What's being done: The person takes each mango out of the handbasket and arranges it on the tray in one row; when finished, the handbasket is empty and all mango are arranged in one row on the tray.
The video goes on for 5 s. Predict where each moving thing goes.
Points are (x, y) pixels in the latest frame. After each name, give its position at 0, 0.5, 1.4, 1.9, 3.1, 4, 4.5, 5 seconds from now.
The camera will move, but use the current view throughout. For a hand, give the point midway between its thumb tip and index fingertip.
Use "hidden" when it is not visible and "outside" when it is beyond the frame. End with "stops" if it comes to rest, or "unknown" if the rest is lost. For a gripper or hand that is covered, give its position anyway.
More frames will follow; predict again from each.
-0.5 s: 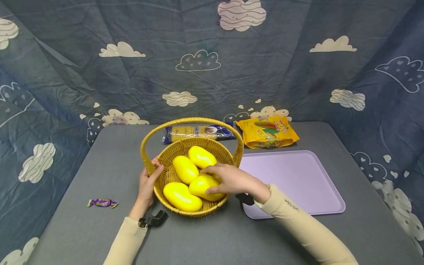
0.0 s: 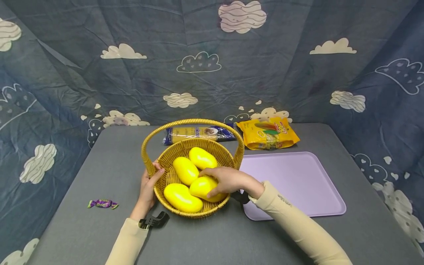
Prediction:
yellow mango: (208, 188) (207, 189) (205, 178) (208, 177) (253, 172) (260, 168) (256, 176) (253, 180)
right hand: (209, 185) (208, 184) (208, 172) (213, 170) (263, 166) (267, 160) (262, 165) (259, 169)

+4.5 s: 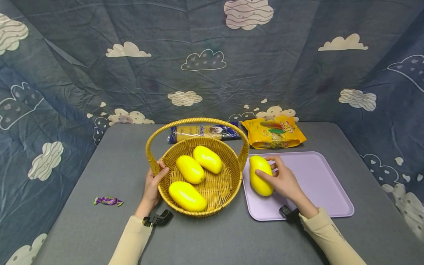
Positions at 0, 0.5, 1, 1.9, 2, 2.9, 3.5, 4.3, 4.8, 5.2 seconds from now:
yellow mango: (261, 176) (258, 181) (256, 183) stops
right hand: (267, 165) (264, 169) (261, 171) (262, 171) (263, 170) (255, 173) (226, 177) (195, 185) (188, 188) (187, 189)

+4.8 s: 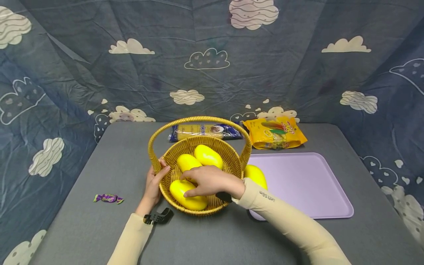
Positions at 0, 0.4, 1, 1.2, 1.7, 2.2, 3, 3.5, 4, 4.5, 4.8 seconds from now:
yellow mango: (188, 196) (188, 195) (188, 196) (189, 197) (195, 196) (197, 190) (197, 190) (200, 199) (199, 197) (201, 186) (202, 178)
right hand: (189, 187) (188, 187) (188, 189) (189, 189) (194, 192) (196, 185) (202, 174) (201, 193) (196, 196) (199, 182) (202, 172)

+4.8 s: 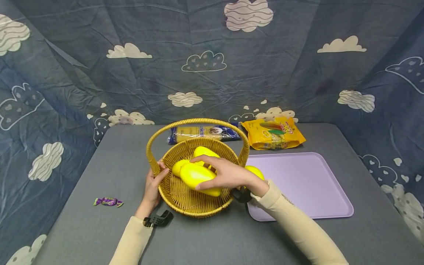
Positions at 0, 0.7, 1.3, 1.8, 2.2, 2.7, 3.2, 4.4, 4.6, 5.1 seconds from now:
yellow mango: (201, 180) (219, 176) (260, 172) (279, 167) (279, 172) (279, 177) (278, 180) stops
right hand: (200, 174) (224, 169) (268, 164) (285, 159) (285, 162) (284, 167) (281, 169) (283, 170) (284, 169) (264, 174)

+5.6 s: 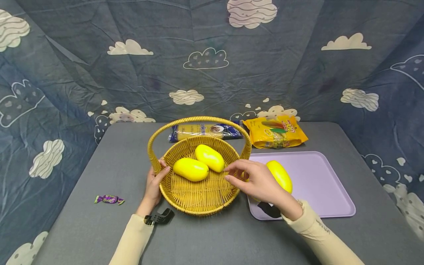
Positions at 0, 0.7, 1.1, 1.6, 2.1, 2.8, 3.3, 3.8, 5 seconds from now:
yellow mango: (191, 169) (191, 169) (191, 169) (191, 171) (191, 173) (198, 181) (202, 181) (201, 171) (215, 166)
right hand: (231, 175) (197, 160) (187, 161) (188, 166) (189, 169) (196, 177) (199, 177) (199, 165) (220, 161)

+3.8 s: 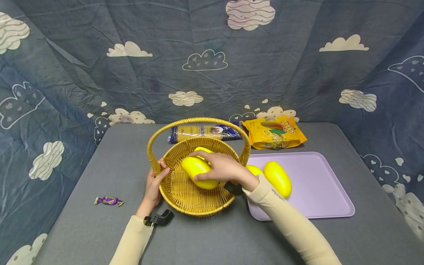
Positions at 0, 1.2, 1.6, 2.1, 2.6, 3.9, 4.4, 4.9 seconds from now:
yellow mango: (200, 172) (214, 167) (231, 170) (264, 163) (295, 152) (302, 175) stops
right hand: (198, 166) (219, 162) (238, 165) (277, 156) (307, 148) (310, 168) stops

